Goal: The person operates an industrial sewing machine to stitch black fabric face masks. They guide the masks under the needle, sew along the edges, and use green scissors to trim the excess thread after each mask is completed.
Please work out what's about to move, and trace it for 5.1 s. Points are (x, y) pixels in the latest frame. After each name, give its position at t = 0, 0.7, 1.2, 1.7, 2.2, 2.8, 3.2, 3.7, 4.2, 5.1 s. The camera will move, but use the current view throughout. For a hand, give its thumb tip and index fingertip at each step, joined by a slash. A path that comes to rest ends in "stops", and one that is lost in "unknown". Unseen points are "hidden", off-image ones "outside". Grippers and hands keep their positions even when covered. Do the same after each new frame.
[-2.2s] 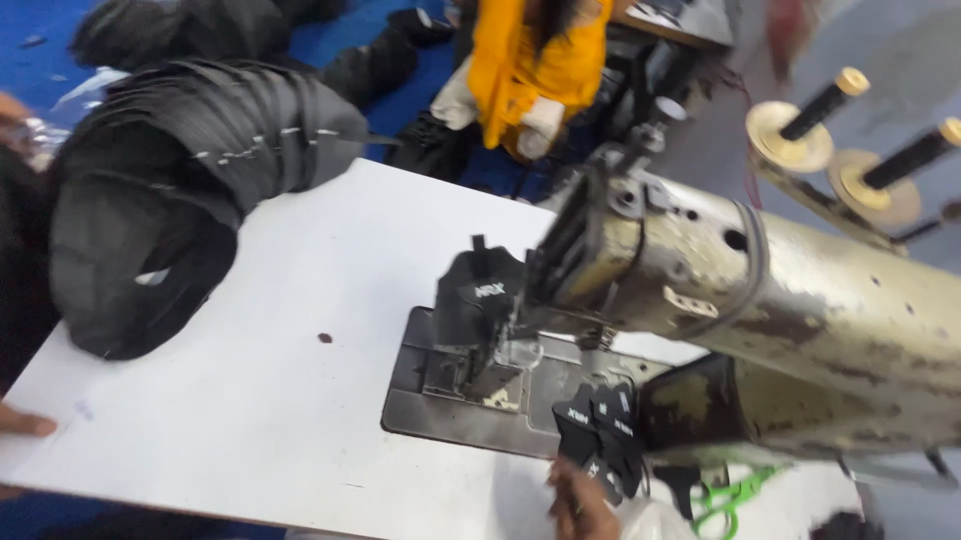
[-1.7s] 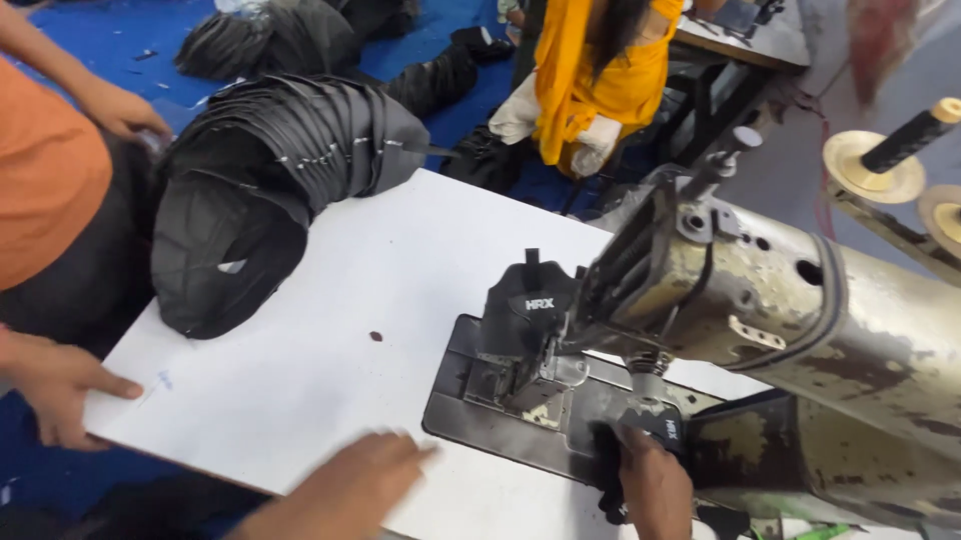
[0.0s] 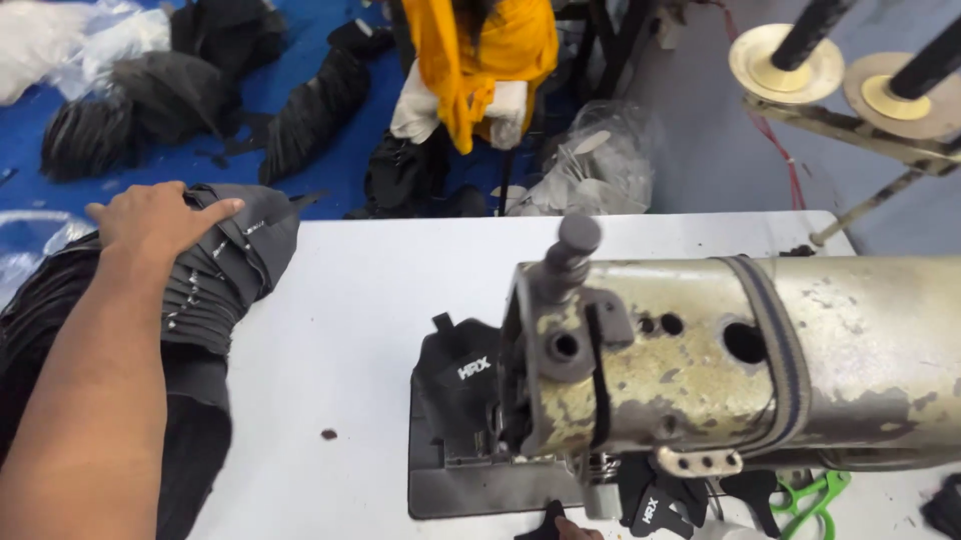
stack of black fabric pieces: (158, 315) (92, 403) stops
black fabric piece with strap: (52, 466) (52, 466) outside (383, 538) outside outside outside outside outside outside
black HRX logo patch: (553, 523) (556, 470) (585, 480) (592, 486) (609, 503) (646, 539) outside outside outside outside
green thread snips: hidden (589, 509) (612, 505) (640, 500) outside outside outside outside outside outside
left hand: (242, 208)/(182, 197) (130, 352)/(52, 339) (179, 487)/(190, 494) outside outside outside outside outside outside outside
right hand: (564, 539)/(562, 519) (574, 491)/(572, 469) (594, 481)/(594, 468) (609, 496)/(607, 487) outside outside/(659, 539) outside outside outside outside/(559, 538)

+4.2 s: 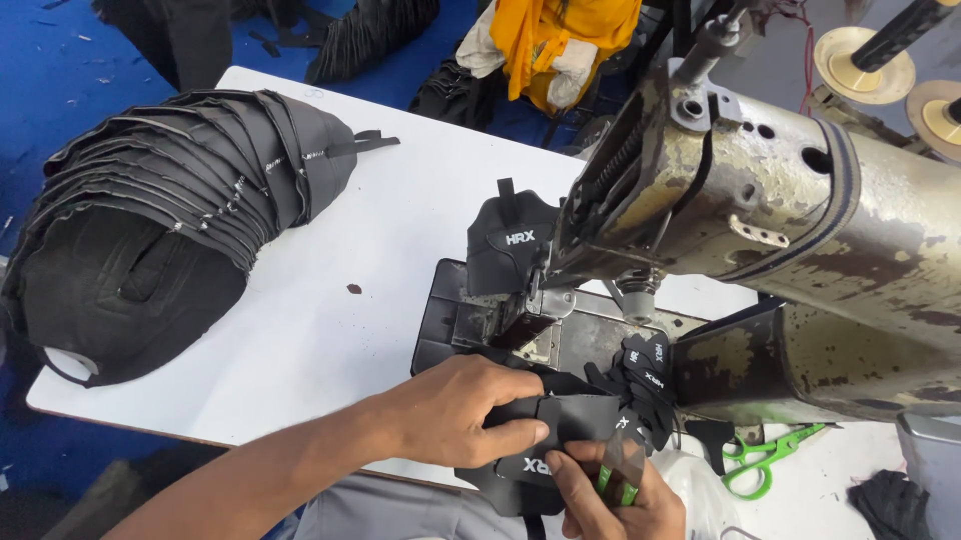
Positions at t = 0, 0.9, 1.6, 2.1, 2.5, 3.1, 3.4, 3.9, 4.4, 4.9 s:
black fabric piece with strap: (548, 442) (521, 447) (521, 446) (518, 445) (511, 382) (511, 336) (511, 339) (502, 318) (495, 331) (501, 323)
black HRX logo patch: (538, 465) (527, 454) (525, 452) (518, 453) (511, 387) (512, 334) (512, 335) (504, 311) (502, 311) (500, 300)
green thread snips: (619, 472) (618, 420) (619, 416) (614, 419) (599, 359) (592, 304) (594, 312) (589, 312) (583, 311) (578, 311)
left hand: (536, 435)/(507, 422) (528, 421)/(509, 416) (525, 425)/(514, 413) (520, 412)/(503, 411) (511, 350)/(499, 349) (507, 298)/(503, 309) (505, 300)/(509, 301) (492, 294)/(501, 285) (494, 256)/(504, 221) (513, 309)/(496, 260)
right hand: (557, 457)/(568, 460) (544, 447)/(575, 400) (549, 449)/(585, 412) (545, 446)/(582, 409) (535, 378)/(567, 332) (531, 322)/(561, 295) (543, 339)/(559, 329) (531, 312)/(547, 288) (562, 341)/(556, 298) (527, 316)/(560, 309)

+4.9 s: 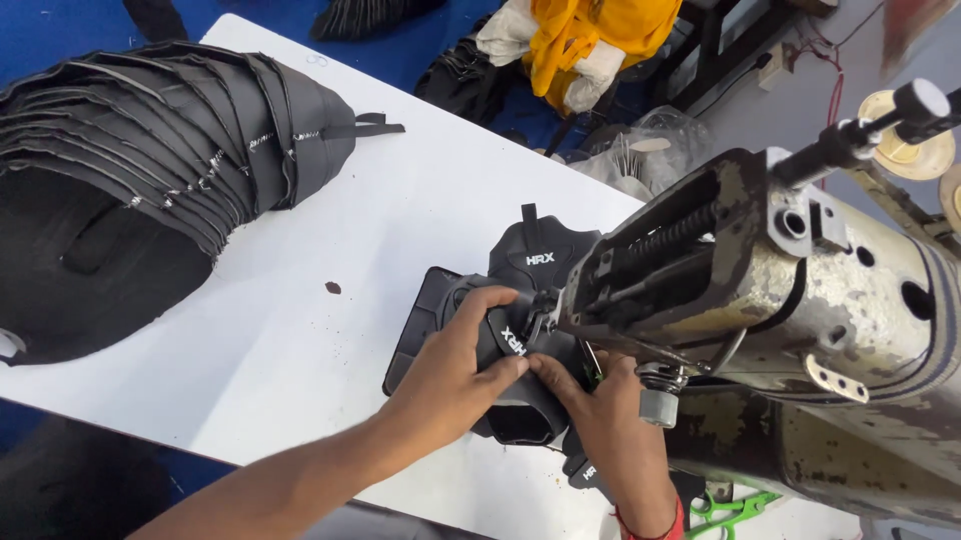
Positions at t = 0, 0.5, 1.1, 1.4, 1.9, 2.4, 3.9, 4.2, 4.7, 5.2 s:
black fabric piece with HRX logo: (538, 258) (538, 258) (538, 258) (538, 258) (538, 258) (538, 258) (496, 207) (431, 160) (438, 140) (438, 140)
black fabric piece with strap: (510, 368) (512, 362) (505, 344) (512, 333) (500, 325) (482, 343) (477, 366) (507, 373) (512, 361) (515, 364)
black HRX logo patch: (512, 339) (517, 320) (514, 300) (506, 305) (501, 302) (493, 302) hidden (520, 348) (517, 340) hidden
green thread snips: (593, 361) (593, 376) (600, 350) hidden hidden hidden hidden (561, 423) (633, 386) (593, 380)
left hand: (530, 361)/(516, 296) (519, 343)/(519, 277) (521, 334)/(523, 281) (508, 342)/(485, 279) (504, 348)/(472, 285) (496, 273)/(478, 249) (431, 255)/(405, 234) (456, 260)/(426, 160) (511, 388)/(526, 320) (516, 336)/(508, 343)
right hand: (538, 360)/(572, 352) (564, 357)/(581, 353) (586, 354)/(571, 320) (576, 309)/(577, 289) (594, 317)/(596, 306) (612, 326)/(613, 320) (472, 292)/(507, 313) (528, 393)/(562, 379) (592, 370)/(590, 345) (535, 371)/(561, 382)

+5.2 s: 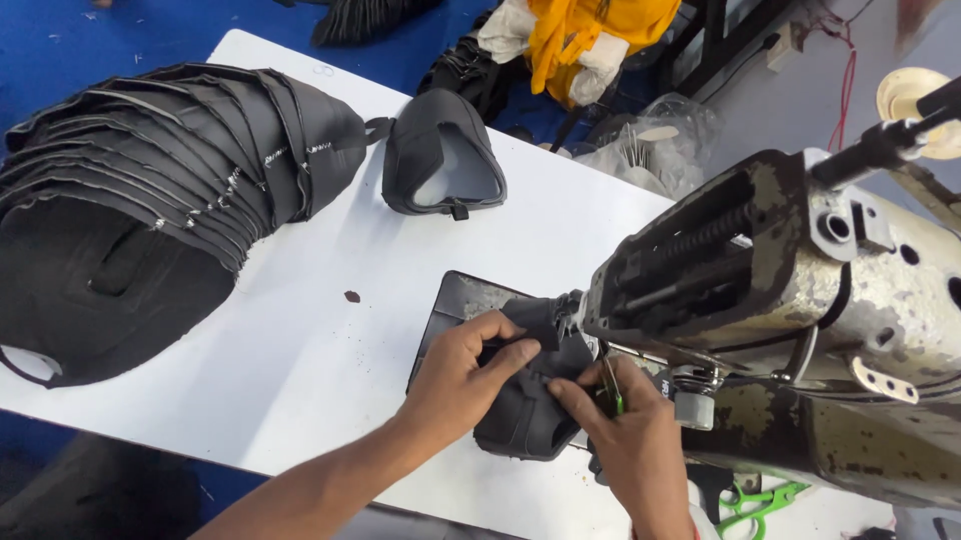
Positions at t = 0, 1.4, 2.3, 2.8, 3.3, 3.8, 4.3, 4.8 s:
black fabric piece with strap: (533, 378) (533, 381) (533, 377) (532, 377) (528, 369) (532, 363) (533, 347) (535, 341)
black HRX logo patch: hidden (543, 362) (536, 357) (545, 360) (535, 359) (541, 353) (541, 338) (539, 337)
green thread snips: (613, 390) (639, 387) (634, 449) (629, 380) (614, 390) (623, 373) (626, 361) (618, 413)
left hand: (533, 349)/(524, 356) (532, 371)/(526, 345) (524, 365)/(524, 339) (531, 372)/(510, 303) (533, 357)/(534, 346) (540, 349)/(542, 335) (538, 333)/(536, 316) (535, 358)/(538, 307)
right hand: (553, 384)/(580, 393) (592, 375)/(594, 377) (631, 357)/(608, 359) (575, 374)/(589, 347) (561, 376)/(584, 356) (572, 362)/(586, 345) (577, 362)/(584, 340) (574, 390)/(607, 365)

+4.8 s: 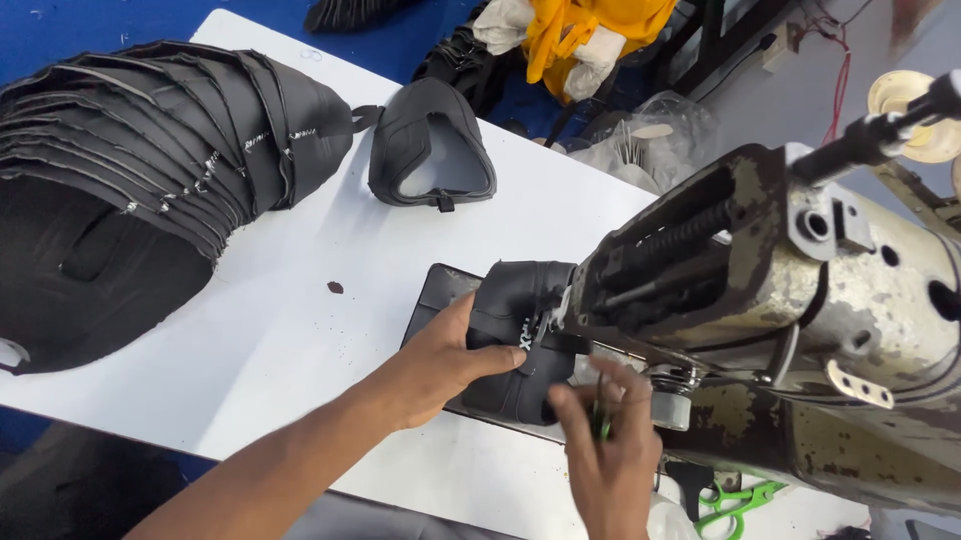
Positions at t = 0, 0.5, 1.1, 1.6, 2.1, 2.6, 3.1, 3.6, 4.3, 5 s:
black fabric piece with strap: (521, 339) (524, 340) (524, 324) (523, 314) (514, 317) (501, 330) (502, 348) (501, 352) (518, 343) (520, 309)
black HRX logo patch: (526, 334) (527, 335) (534, 305) (531, 297) (523, 303) (511, 319) (511, 337) (515, 334) (518, 331) hidden
green thread snips: (604, 413) (568, 429) (588, 406) (578, 428) (603, 415) hidden hidden hidden hidden hidden
left hand: (520, 356)/(525, 303) (522, 366)/(515, 283) (525, 349)/(529, 279) (527, 343)/(499, 267) (527, 347)/(496, 278) (496, 335)/(457, 390) (530, 307)/(533, 253) (509, 359)/(521, 307) (525, 340)/(533, 284) (548, 297)/(590, 286)
right hand: (559, 389)/(594, 364) (509, 424)/(572, 355) (526, 390)/(579, 336) (549, 396)/(563, 357) (567, 380)/(572, 345) (568, 387)/(577, 354) (558, 415)/(546, 367) (571, 402)/(557, 361) (581, 366)/(572, 338) (585, 368)/(582, 342)

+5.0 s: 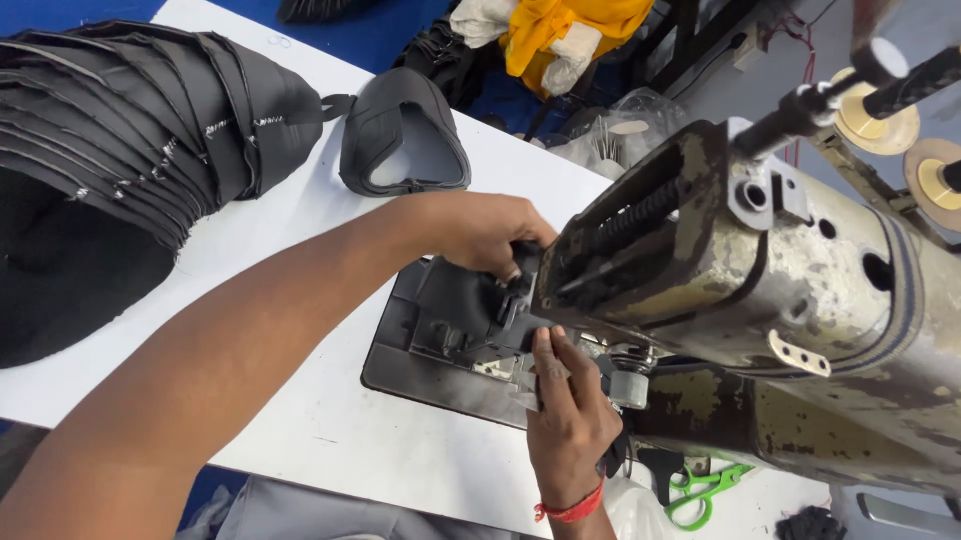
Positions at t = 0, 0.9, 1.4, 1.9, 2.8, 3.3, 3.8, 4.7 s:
black fabric piece with strap: (483, 297) (479, 273) stops
green thread snips: hidden hidden hidden (544, 457) (573, 489) (573, 483) (592, 490) (656, 514)
black fabric piece with strap: hidden (41, 295) (34, 276) (25, 330) (374, 411) (338, 407) (464, 538) (507, 512)
black HRX logo patch: hidden (569, 453) (569, 453) (505, 450) (553, 463) (538, 459) (548, 465) (581, 483)
left hand: (512, 286)/(553, 276) (403, 193)/(407, 135) outside outside (370, 472)/(368, 394) (353, 496)/(342, 451) outside (501, 521)/(475, 439)
right hand: (547, 355)/(543, 328) (608, 383)/(608, 371) (604, 382)/(614, 370) (515, 446)/(525, 424) (549, 470)/(567, 437) (545, 472)/(548, 462) (592, 539)/(553, 526) (607, 504)/(610, 469)

